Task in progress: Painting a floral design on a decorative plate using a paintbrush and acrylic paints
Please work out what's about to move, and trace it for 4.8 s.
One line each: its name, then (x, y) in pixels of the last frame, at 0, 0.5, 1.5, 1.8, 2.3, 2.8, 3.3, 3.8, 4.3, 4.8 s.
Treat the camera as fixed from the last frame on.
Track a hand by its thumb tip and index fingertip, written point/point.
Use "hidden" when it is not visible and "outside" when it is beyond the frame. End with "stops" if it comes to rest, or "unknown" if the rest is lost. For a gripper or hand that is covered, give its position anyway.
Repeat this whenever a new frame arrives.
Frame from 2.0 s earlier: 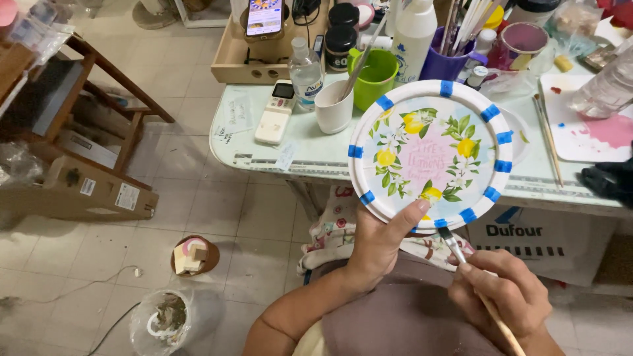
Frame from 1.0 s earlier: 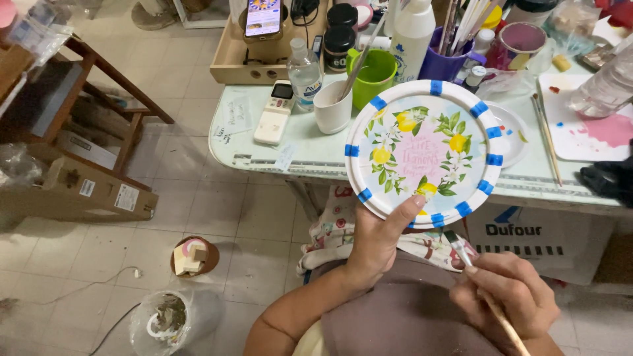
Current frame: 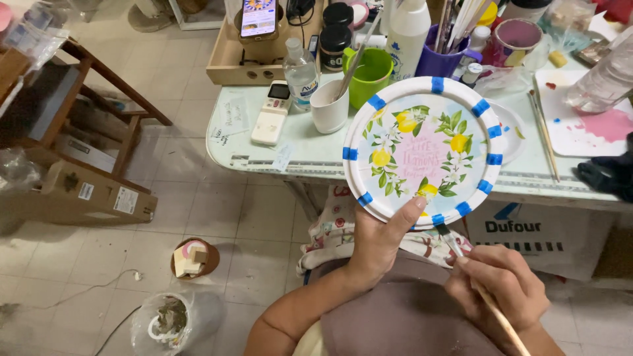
round lemon-pattern plate with blue-striped rim: (422, 153) (425, 153) (422, 154) (424, 155) (428, 147) (477, 168) (497, 179) (481, 198) (446, 192) (446, 197)
flat paintbrush with long wooden handle: (484, 294) (482, 296) (482, 297) (483, 298) (596, 293) (597, 261) (603, 257) (603, 252) (612, 301) (515, 315)
left hand: (424, 202)/(404, 159) (427, 204)/(410, 166) (425, 200)/(409, 163) (425, 201)/(407, 159) (416, 199)/(402, 158) (438, 216)/(432, 190) (445, 240)/(413, 167) (464, 243)/(482, 239) (426, 222)/(434, 208) (418, 223)/(436, 217)
right hand: (450, 259)/(462, 262) (449, 258)/(459, 259) (451, 263)/(461, 266) (450, 263)/(461, 264) (590, 285)/(581, 254) (534, 227)/(577, 186) (537, 209)/(569, 184) (533, 206)/(561, 187) (591, 266)/(595, 249) (490, 273)/(496, 283)

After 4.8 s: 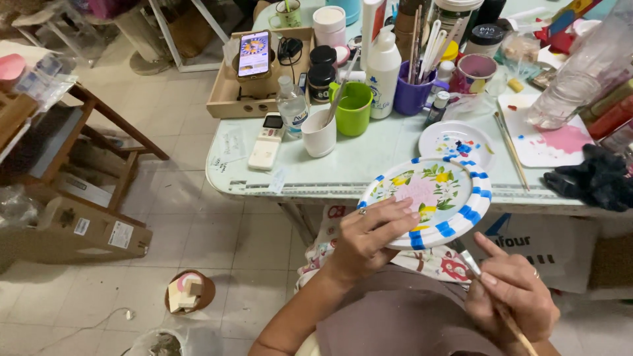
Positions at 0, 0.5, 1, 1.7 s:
left hand: (404, 227)/(418, 220) (406, 229)/(421, 225) (419, 258)/(421, 226) (414, 243)/(420, 224)
right hand: (474, 272)/(480, 280) (468, 283)/(486, 279) stops

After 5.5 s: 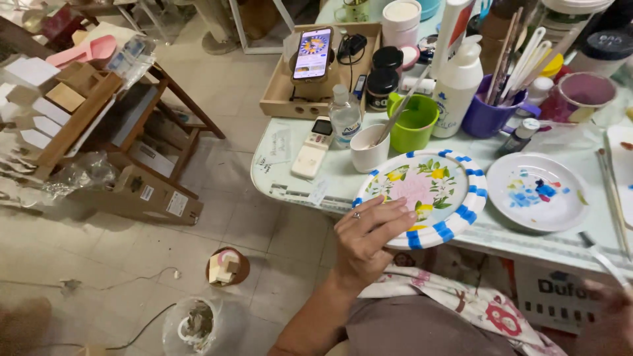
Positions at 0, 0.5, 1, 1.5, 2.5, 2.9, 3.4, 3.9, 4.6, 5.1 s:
round lemon-pattern plate with blue-striped rim: (420, 198) (441, 243) (446, 252) (448, 251) (441, 249) (437, 236) (438, 234) (471, 247) (488, 234) (459, 230)
flat paintbrush with long wooden handle: hidden (521, 350) (520, 347) (518, 343) (518, 346) outside outside outside (622, 345) outside
left hand: (409, 228)/(416, 218) (406, 258)/(430, 266) (408, 269)/(436, 277) (412, 268)/(435, 277) (406, 265)/(431, 274) (430, 272)/(434, 280) (430, 271)/(435, 282) (450, 299)/(453, 306) (463, 287)/(448, 236) (444, 278)/(425, 239)

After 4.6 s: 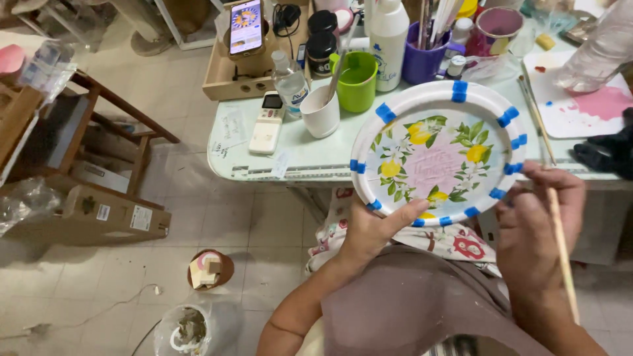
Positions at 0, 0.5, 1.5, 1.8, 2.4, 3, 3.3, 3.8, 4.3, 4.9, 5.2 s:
round lemon-pattern plate with blue-striped rim: (438, 155) (411, 153) (424, 160) (419, 158) (402, 141) (395, 138) (396, 136) (448, 149) (438, 140) (427, 133) (433, 146)
flat paintbrush with long wooden handle: (557, 222) (541, 275) (503, 274) (502, 274) (499, 274) (494, 272) (569, 219) (558, 194) outside (578, 252) (527, 271)
left hand: (424, 206)/(406, 167) (405, 200)/(383, 170) (415, 207)/(401, 184) (411, 204)/(399, 181) (402, 191)/(379, 161) (391, 183)/(367, 143) (379, 175)/(370, 144) (407, 191)/(406, 161) (397, 187)/(400, 159) (422, 207)/(420, 186) (426, 211)/(416, 185)
right hand: (523, 196)/(545, 179) (520, 259)/(521, 268) (469, 254)/(468, 252) (468, 261)/(476, 256) (470, 264)/(481, 258) (466, 265)/(478, 256) (550, 200)/(550, 189) (512, 194)/(552, 172) outside (548, 235)/(564, 233) (491, 242)/(495, 242)

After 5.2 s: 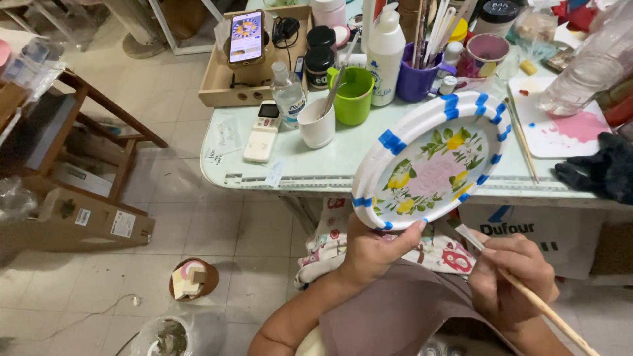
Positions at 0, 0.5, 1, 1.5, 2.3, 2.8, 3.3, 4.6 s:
round lemon-pattern plate with blue-striped rim: (432, 162) (421, 151) (410, 150) (416, 158) (407, 150) (427, 162) (445, 176) (451, 183)
flat paintbrush with long wooden handle: (519, 286) (520, 270) (506, 265) (490, 254) (522, 282) (512, 285) (521, 290) (512, 287)
left hand: (425, 225)/(415, 199) (411, 210)/(401, 173) (403, 199)/(391, 159) (408, 217)/(396, 169) (406, 222)/(399, 185) (419, 231)/(414, 205) (425, 236)/(420, 210) (427, 242)/(421, 220)
right hand: (485, 256)/(489, 256) (502, 262)/(512, 257) (499, 253)/(506, 254) (495, 263)/(479, 247) (503, 264)/(516, 264) (480, 262)/(482, 257) (477, 260)/(479, 254) (474, 259)/(479, 255)

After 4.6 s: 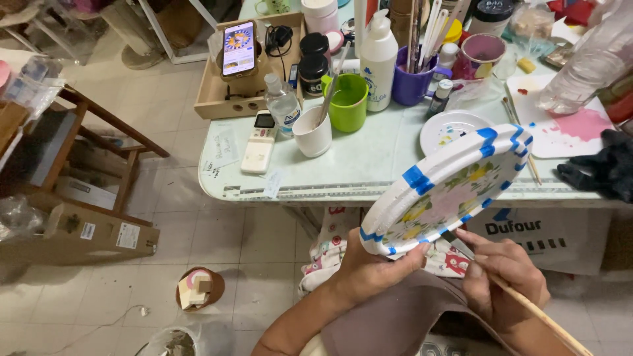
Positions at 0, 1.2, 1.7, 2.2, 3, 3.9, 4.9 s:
round lemon-pattern plate with blue-striped rim: (447, 191) (412, 167) (413, 166) (335, 140) (335, 145) (386, 153) (393, 161)
flat paintbrush with long wooden handle: (514, 294) (492, 292) (494, 295) (569, 174) (544, 149) (518, 281) (486, 286)
left hand: (426, 252)/(419, 229) (414, 238)/(400, 192) (413, 236)/(405, 195) (355, 209)/(318, 163) (356, 223)/(320, 183) (399, 224)/(387, 190) (404, 237)/(397, 208)
right hand: (475, 265)/(480, 262) (461, 269)/(475, 271) (468, 270)/(480, 275) (527, 159)/(530, 161) (499, 139)/(496, 138) (493, 259)/(505, 254) (457, 263)/(466, 263)

